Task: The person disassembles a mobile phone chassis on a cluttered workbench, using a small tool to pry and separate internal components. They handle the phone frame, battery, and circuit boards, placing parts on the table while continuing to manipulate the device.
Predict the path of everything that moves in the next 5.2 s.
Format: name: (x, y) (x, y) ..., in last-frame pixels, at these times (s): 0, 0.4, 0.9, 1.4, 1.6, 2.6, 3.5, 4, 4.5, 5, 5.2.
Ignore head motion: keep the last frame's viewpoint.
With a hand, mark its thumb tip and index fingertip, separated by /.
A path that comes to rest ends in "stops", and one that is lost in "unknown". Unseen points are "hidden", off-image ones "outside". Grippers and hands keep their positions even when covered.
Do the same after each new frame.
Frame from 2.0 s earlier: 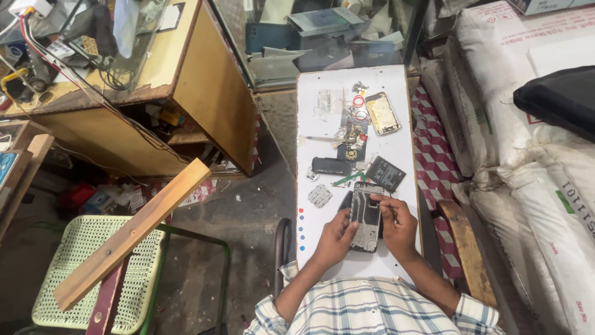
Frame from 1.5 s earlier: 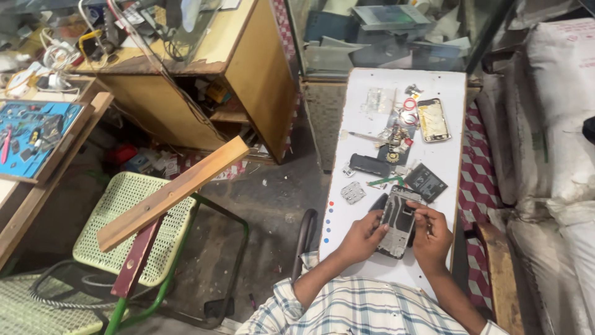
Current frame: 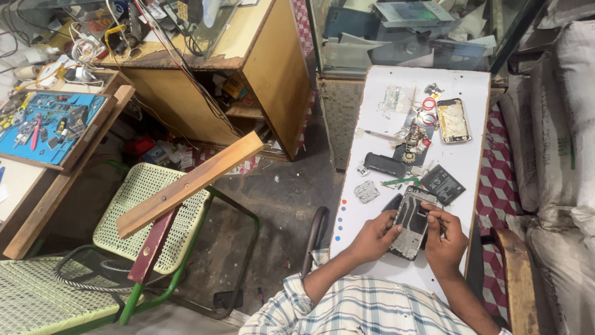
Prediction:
opened phone chassis: (412, 224) (413, 224) (413, 224) (414, 225) (414, 225) (412, 224) (412, 225) (413, 224) (410, 221) (408, 214) (404, 206)
left hand: (400, 228)/(400, 215) (400, 228)/(399, 215) (400, 227)/(399, 215) (401, 227)/(399, 216) (401, 227)/(399, 216) (400, 227)/(400, 215) (400, 226)/(401, 215) (400, 227)/(402, 216) (396, 224)/(401, 218) (396, 213)/(401, 206) (393, 209)/(398, 201)

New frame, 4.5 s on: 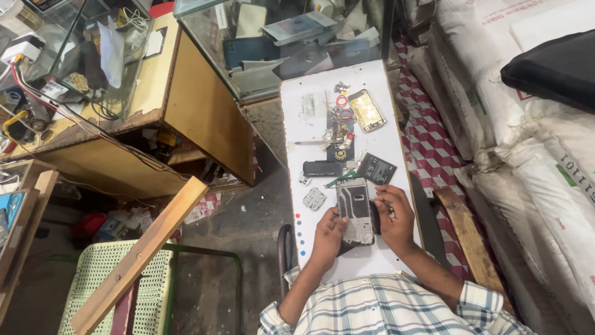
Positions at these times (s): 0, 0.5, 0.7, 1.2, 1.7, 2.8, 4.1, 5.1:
opened phone chassis: (355, 212) (354, 206) (348, 200) (353, 202) (354, 202) (355, 210) (353, 214) (352, 216)
left hand: (346, 219)/(349, 212) (343, 209)/(346, 200) (340, 207)/(342, 197) (347, 209)/(347, 196) (347, 209)/(347, 192) (344, 215)/(347, 200) (346, 219)/(349, 203) (349, 218)/(353, 200)
right hand: (376, 200)/(378, 197) (373, 201)/(376, 200) (375, 200)/(378, 198) (357, 203)/(358, 198) (358, 203)/(359, 199) (355, 211)/(358, 208) (355, 198)/(355, 196) (355, 201)/(356, 198)

